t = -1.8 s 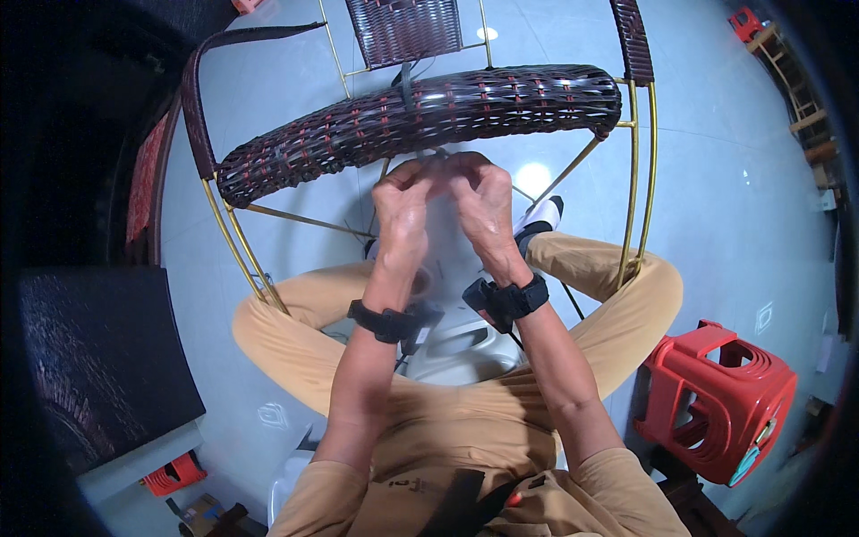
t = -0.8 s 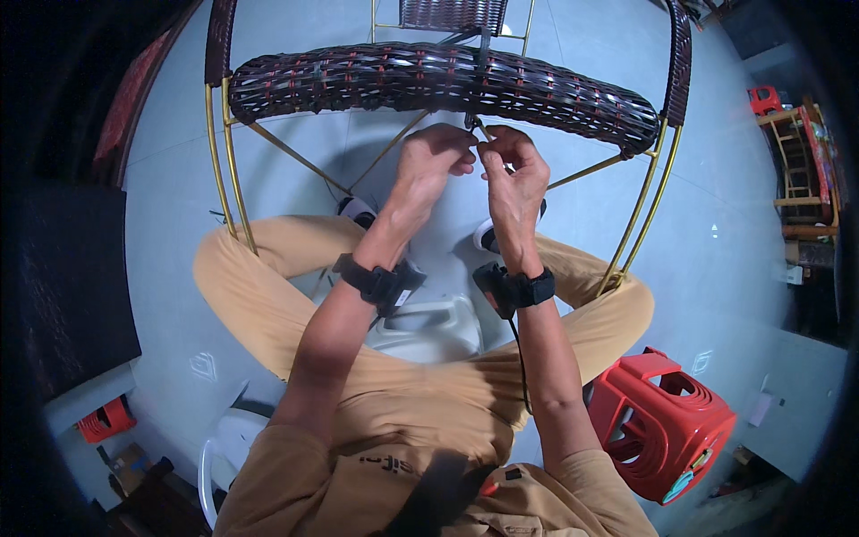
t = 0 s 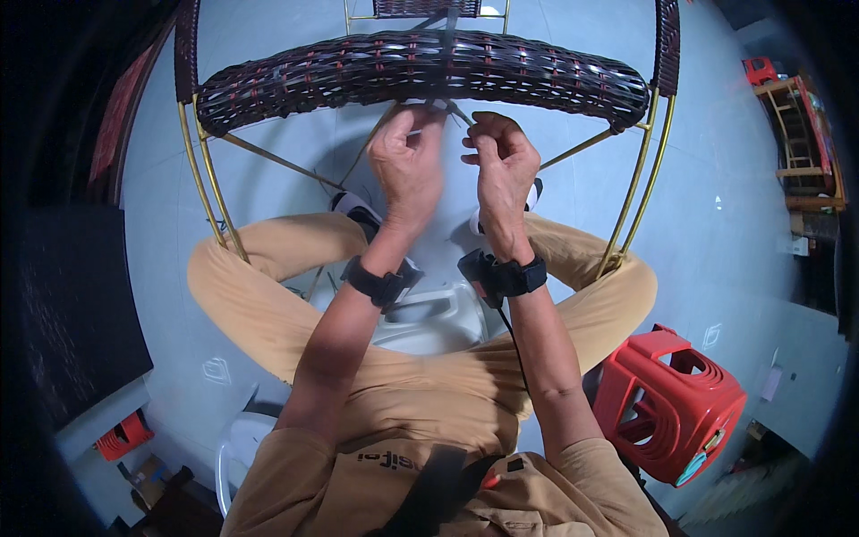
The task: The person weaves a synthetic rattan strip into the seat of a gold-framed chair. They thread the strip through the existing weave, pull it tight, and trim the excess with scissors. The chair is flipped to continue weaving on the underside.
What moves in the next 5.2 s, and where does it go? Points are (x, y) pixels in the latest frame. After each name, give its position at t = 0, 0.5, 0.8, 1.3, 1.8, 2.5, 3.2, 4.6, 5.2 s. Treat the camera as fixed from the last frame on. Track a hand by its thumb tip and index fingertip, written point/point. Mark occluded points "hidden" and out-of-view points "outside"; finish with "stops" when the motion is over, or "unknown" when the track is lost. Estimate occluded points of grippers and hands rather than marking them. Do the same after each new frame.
dark synthetic rattan strip: (448, 51) (448, 50) (445, 50) (445, 52) (448, 47) (446, 48) (446, 47) (420, 43) (430, 44)
left hand: (436, 118)/(437, 114) (435, 116)/(433, 115) (432, 109)/(426, 113) (439, 127)/(431, 132) (426, 115)/(426, 118) (422, 105)/(419, 104) (421, 97)/(419, 98) (416, 84)/(412, 87) (415, 87)/(410, 84)
right hand: (480, 134)/(475, 117) (460, 122)/(449, 119) (461, 119)/(449, 114) (458, 125)/(451, 120) (465, 126)/(459, 115) (441, 109)/(438, 93) (454, 149)/(449, 146) (428, 109)/(420, 110) (461, 122)/(480, 99)

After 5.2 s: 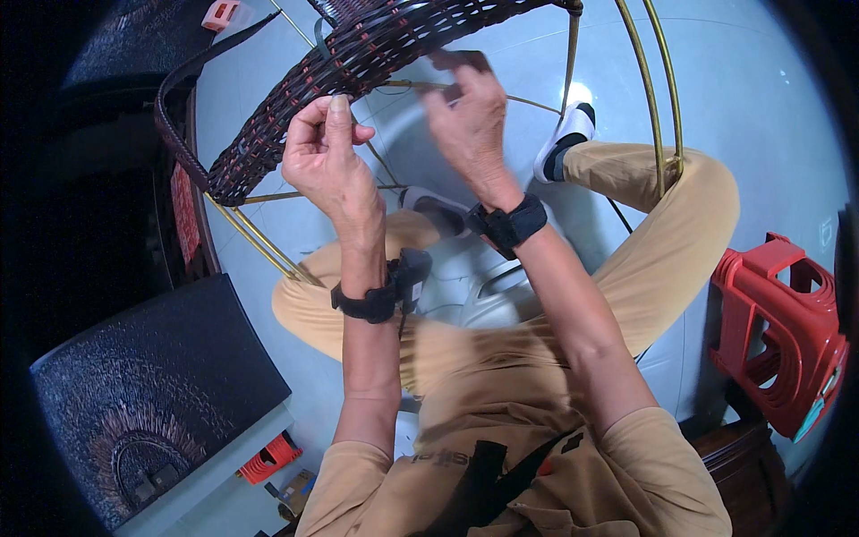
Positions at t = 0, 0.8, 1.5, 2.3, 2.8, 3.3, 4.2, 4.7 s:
dark synthetic rattan strip: (326, 56) (329, 54) (338, 53) (339, 54) (338, 52) (340, 52) (349, 52) (352, 50)
left hand: (338, 97)/(338, 96) (339, 96)/(341, 99) (341, 109)/(342, 103) (384, 101)/(379, 83) (384, 97)/(373, 81) (378, 100)/(374, 85) (378, 91)/(381, 80) (375, 98)/(389, 88)
right hand: (425, 91)/(431, 61) (390, 97)/(398, 98) (406, 78)/(402, 64) (416, 92)/(417, 86) (415, 95)/(414, 102) (415, 101)/(398, 114) (399, 73)/(392, 57) (396, 91)/(388, 66)

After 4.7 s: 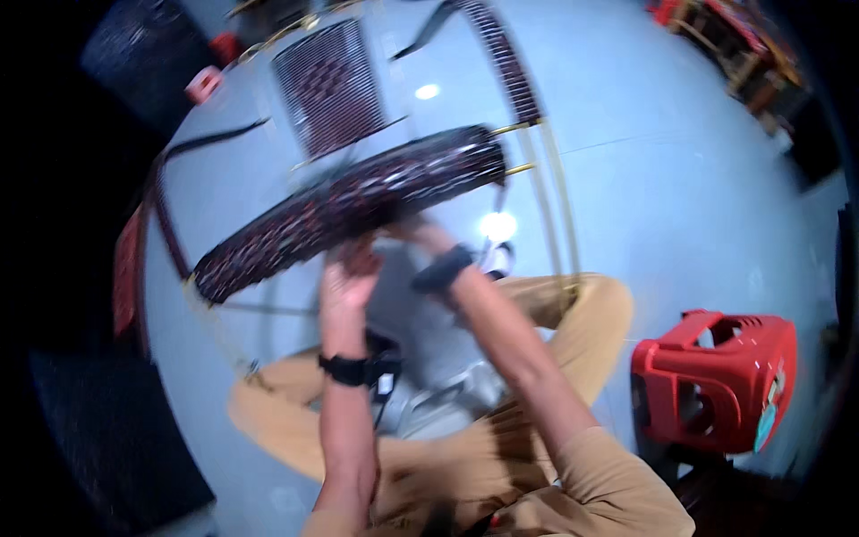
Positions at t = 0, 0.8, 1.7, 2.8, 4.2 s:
left hand: (343, 237)/(353, 229) (345, 241)/(351, 225) (344, 254)/(349, 250) (349, 240)/(350, 233) (269, 238)/(272, 223)
right hand: (357, 231)/(354, 207) (373, 222)/(371, 216) (357, 246)/(351, 245) (369, 252)/(364, 248) (329, 189)/(348, 183)

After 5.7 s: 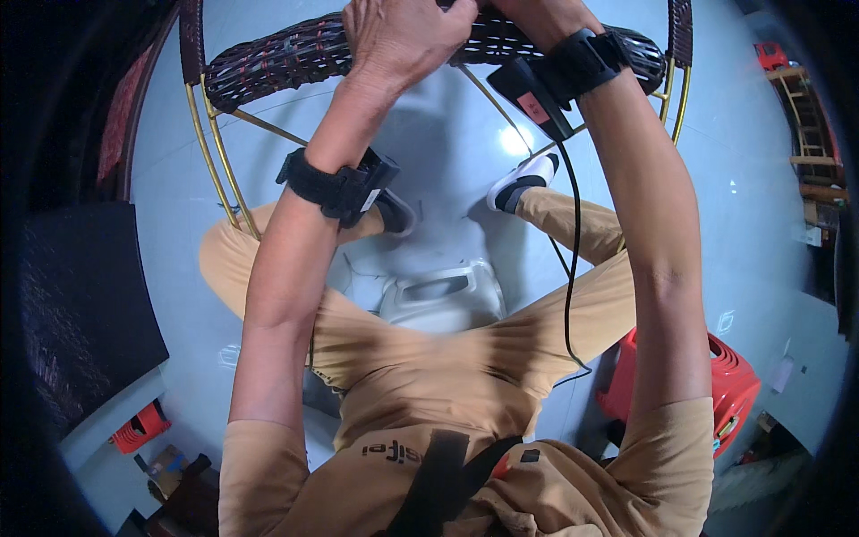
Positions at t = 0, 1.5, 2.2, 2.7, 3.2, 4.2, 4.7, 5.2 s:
right hand: outside (422, 91)/(426, 73) (460, 92)/(463, 73) (433, 66)/(434, 51) (432, 71)/(433, 48) (424, 77)/(421, 59) (451, 73)/(445, 66) (451, 63)/(442, 59)

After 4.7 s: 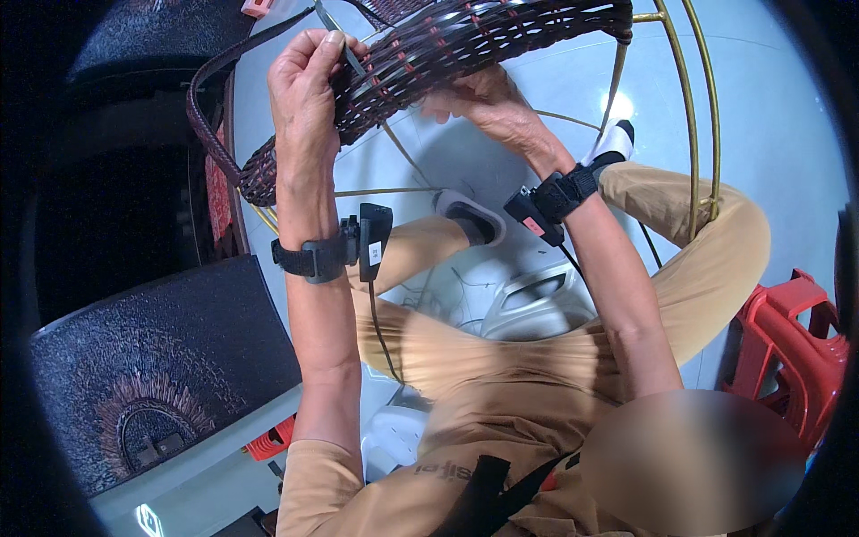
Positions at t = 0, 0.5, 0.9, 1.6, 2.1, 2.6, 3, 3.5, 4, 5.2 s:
dark synthetic rattan strip: (333, 30) (339, 28) (334, 28) (333, 29) (329, 33) (333, 31) (320, 35) (358, 18) (353, 26) (360, 15)
left hand: (338, 32)/(350, 44) (341, 29)/(353, 43) (338, 32)/(349, 42) (338, 31)/(350, 43) (333, 35)/(346, 46) (349, 39)/(353, 53) (362, 57)/(352, 78) (382, 27)/(370, 44) (377, 27)/(361, 52) (199, 101)/(206, 111)
right hand: (423, 104)/(418, 98) (417, 95)/(412, 92) (409, 98)/(412, 103) (418, 112)/(418, 96) (410, 120)/(408, 97) (410, 118)/(417, 95) (418, 115)/(418, 88) (419, 114)/(419, 96) (415, 112)/(417, 93) (426, 119)/(436, 101)

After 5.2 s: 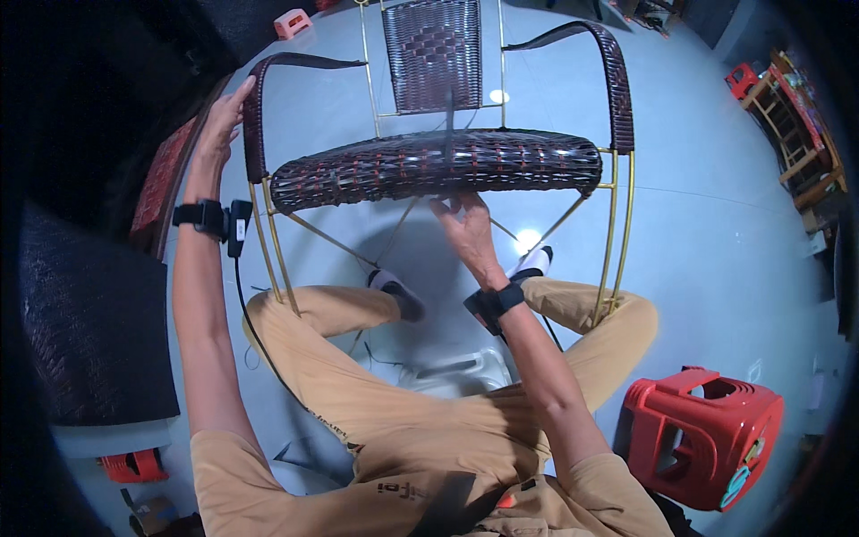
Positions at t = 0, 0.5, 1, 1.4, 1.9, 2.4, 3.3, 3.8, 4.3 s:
dark synthetic rattan strip: (450, 124) (450, 124) (450, 124) (450, 124) (450, 124) (450, 124) (400, 115) (335, 53) hidden
left hand: (253, 85)/(240, 98) (268, 93)/(254, 104) (259, 99)/(251, 104) (261, 101)/(253, 109) (255, 99)/(247, 105) (260, 94)/(249, 108) (394, 81)/(409, 100) outside unknown
right hand: (430, 205)/(440, 194) (429, 211)/(443, 194) (663, 137)/(676, 124) (614, 44)/(625, 64) (635, 60)/(646, 77) (634, 61)/(645, 80) (631, 62)/(645, 80) (635, 62)/(648, 82) (633, 63)/(651, 76)

